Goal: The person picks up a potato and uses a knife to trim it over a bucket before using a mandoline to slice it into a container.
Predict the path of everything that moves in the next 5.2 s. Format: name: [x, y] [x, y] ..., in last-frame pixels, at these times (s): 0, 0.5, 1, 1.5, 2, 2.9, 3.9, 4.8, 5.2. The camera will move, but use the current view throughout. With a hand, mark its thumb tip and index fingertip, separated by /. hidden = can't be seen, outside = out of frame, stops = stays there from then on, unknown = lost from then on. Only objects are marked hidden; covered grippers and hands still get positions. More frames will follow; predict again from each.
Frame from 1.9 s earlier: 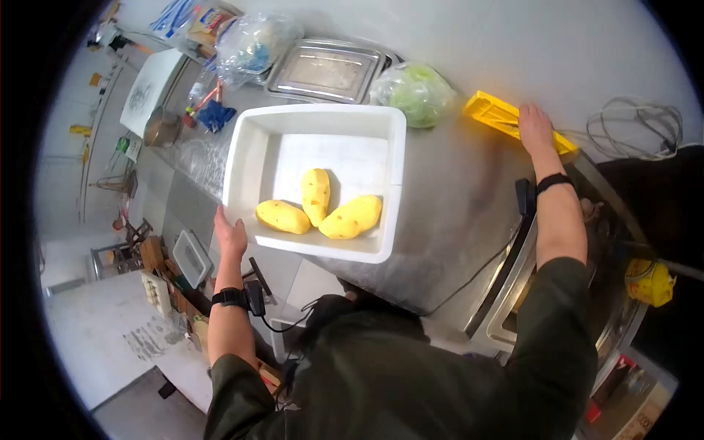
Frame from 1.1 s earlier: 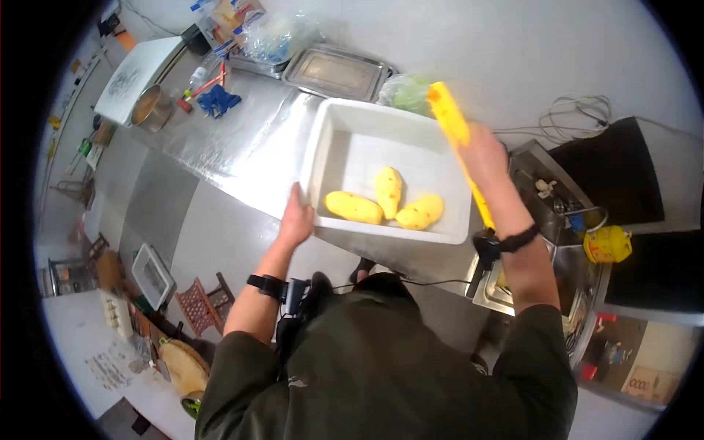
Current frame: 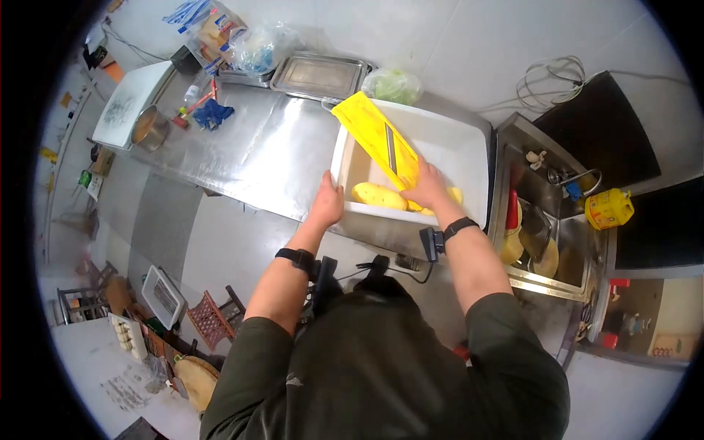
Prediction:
yellow mandoline slicer: [380, 143] [408, 146] [396, 157] [397, 156] [397, 156] [433, 156] stops
large peeled potato: [449, 198] [457, 198] [457, 198] [442, 201] [458, 178] [460, 191] [467, 196] [451, 171] [448, 174]
left hand: [340, 185]/[326, 168] [357, 186]/[353, 175] [376, 196]/[368, 177] [372, 196]/[367, 176] [374, 195]/[366, 175] [441, 188]/[436, 177] [438, 175]/[438, 186] [421, 198]/[406, 182] [420, 197]/[405, 181]
right hand: [403, 191]/[422, 153] [405, 192]/[441, 164] [403, 197]/[419, 180] [443, 207]/[435, 193] [454, 178]/[454, 168] [483, 197]/[474, 193] [484, 201]/[481, 194] [452, 170]/[475, 159] [454, 170]/[479, 160]

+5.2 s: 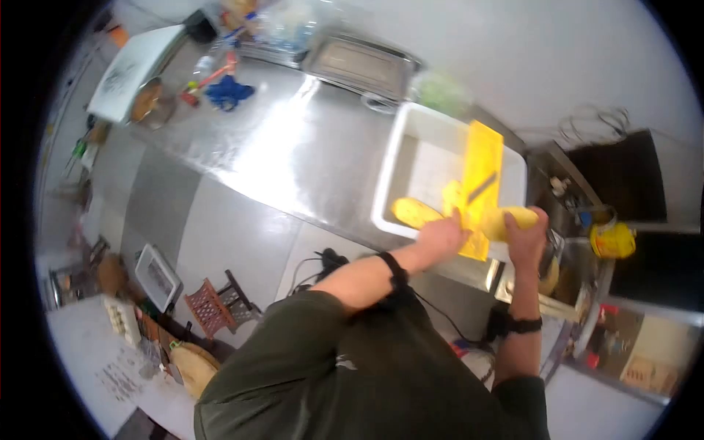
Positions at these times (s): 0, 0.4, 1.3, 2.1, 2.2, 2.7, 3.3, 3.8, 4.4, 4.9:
yellow mandoline slicer: [480, 188] [479, 185] [488, 166] stops
large peeled potato: [508, 222] [501, 227] [168, 273] [118, 229] [117, 220] [148, 195] [400, 356] [476, 386] [504, 391] [506, 396]
cleaver with red handle: [186, 96] [186, 96] [186, 96] [183, 96] [177, 70] [230, 123] [420, 382] [474, 408] [500, 411] [503, 406]
left hand: [468, 230]/[452, 207] [460, 226]/[451, 202] [151, 276]/[164, 252] [106, 232]/[122, 218] [105, 223]/[125, 206] [143, 197]/[162, 181] [395, 373]/[413, 349] [475, 395]/[478, 387] [503, 398]/[504, 392] [506, 403]/[502, 397]
right hand: [509, 212]/[532, 206] [524, 225]/[516, 215] [204, 200]/[211, 199] [182, 96]/[185, 91] [174, 81]/[185, 77] [216, 161]/[223, 165] [411, 407]/[411, 414] [461, 425]/[458, 430] [494, 422]/[489, 426] [497, 419]/[492, 422]

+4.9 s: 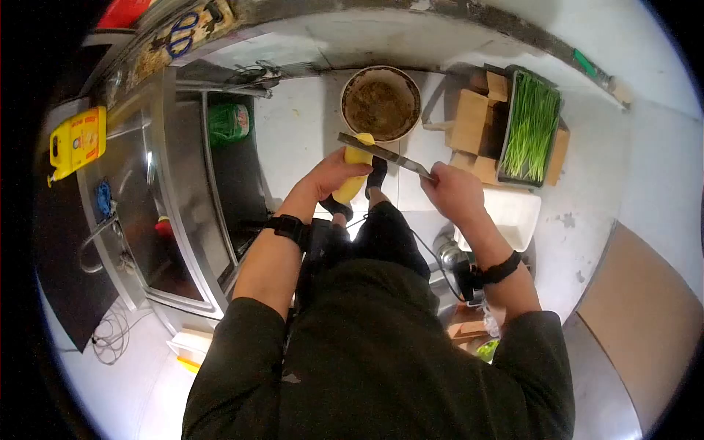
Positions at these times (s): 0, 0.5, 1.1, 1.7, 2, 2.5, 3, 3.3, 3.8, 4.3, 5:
large peeled potato: [354, 167] [360, 141] [361, 134] [366, 133] [366, 135] [370, 134] [373, 135] [376, 128] [374, 127] [401, 104] [352, 114]
cleaver with red handle: [389, 156] [390, 139] [388, 136] [392, 136] [392, 134] [394, 136] [398, 138] [406, 126] [417, 114] [441, 120] [447, 119]
left hand: [372, 167]/[368, 155] [373, 152]/[370, 137] [373, 148]/[372, 130] [379, 144]/[377, 130] [376, 145]/[373, 127] [383, 144]/[379, 128] [386, 145]/[382, 129] [387, 142]/[376, 113] [384, 141]/[373, 110] [409, 115]/[388, 87] [361, 106]/[355, 100]
right hand: [425, 178]/[437, 180] [425, 163]/[438, 166] [422, 162]/[434, 162] [425, 159]/[437, 159] [425, 157]/[436, 159] [428, 157]/[437, 158] [426, 155]/[438, 157] [425, 140]/[434, 146] [442, 131]/[445, 129] [465, 137]/[466, 135] [468, 144]/[477, 143]

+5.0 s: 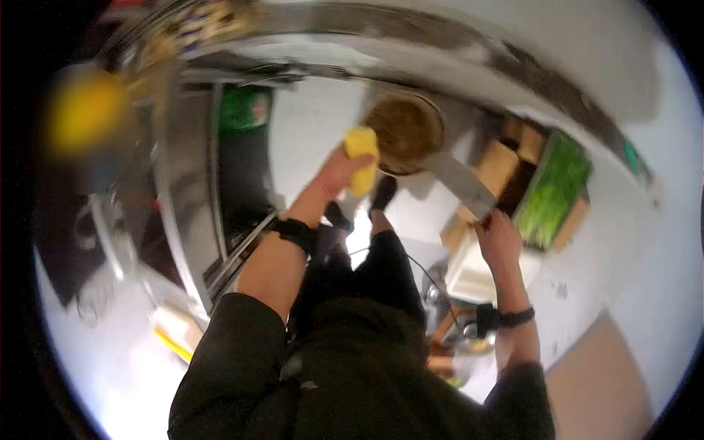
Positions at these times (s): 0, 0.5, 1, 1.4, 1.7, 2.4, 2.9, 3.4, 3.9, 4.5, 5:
yellow mandoline slicer: [173, 345] [173, 345] [173, 345] [173, 345] [173, 345] [173, 345] [187, 275] [179, 260] stops
large peeled potato: [361, 159] [212, 313] [225, 405] [243, 422] [252, 419] [185, 376] [174, 368] [180, 366] stops
cleaver with red handle: [464, 189] [279, 222] [226, 351] [237, 376] [229, 367] [221, 367] stops
left hand: [373, 154]/[369, 142] [208, 318]/[203, 290] [224, 411]/[217, 393] [241, 426]/[239, 414] [249, 420]/[247, 414] [190, 384]/[186, 374] [195, 365]/[195, 359] stops
right hand: [478, 221]/[489, 221] [309, 246]/[320, 235] [231, 361]/[226, 356] [237, 380]/[235, 378] [235, 376]/[232, 373] [181, 376]/[173, 368] [176, 371]/[166, 364] [178, 369]/[167, 362] stops

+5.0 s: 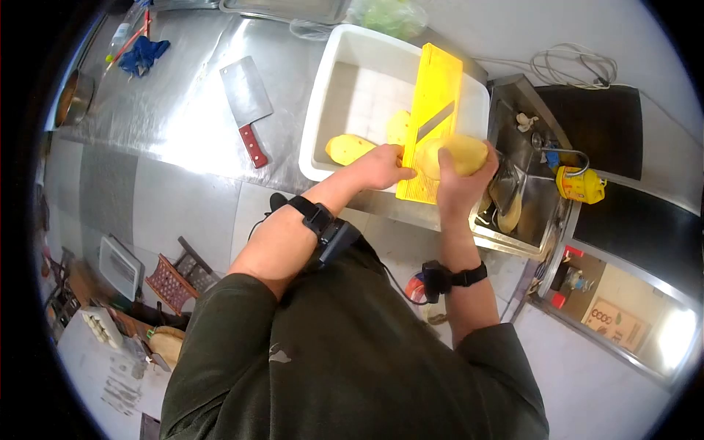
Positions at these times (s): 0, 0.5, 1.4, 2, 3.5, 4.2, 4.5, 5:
large peeled potato: [452, 155] [450, 162] [464, 91] [460, 86] [457, 83] [452, 129] [454, 114] [455, 140]
right hand: [441, 146]/[482, 138] [440, 154]/[481, 144] [453, 80]/[489, 75] [450, 78]/[485, 74] [447, 78]/[483, 72] [448, 120]/[480, 111] [447, 101]/[478, 98] [446, 132]/[477, 127]

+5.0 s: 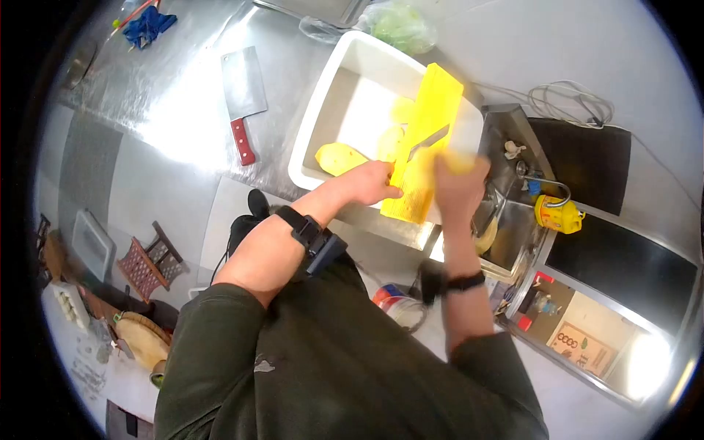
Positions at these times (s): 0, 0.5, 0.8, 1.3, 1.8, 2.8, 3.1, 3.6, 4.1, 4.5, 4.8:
large peeled potato: [447, 165] [436, 184] [436, 187] [451, 128] [457, 110] [452, 125] [443, 160] [433, 187] [453, 117] [452, 124] [432, 180]
right hand: [440, 156]/[470, 155] [433, 178]/[466, 175] [429, 188]/[463, 172] [446, 118]/[475, 113] [449, 110]/[476, 107] [448, 115]/[468, 113] [441, 151]/[464, 148] [427, 184]/[452, 171] [449, 109]/[467, 105] [446, 121]/[463, 116] [426, 176]/[447, 167]

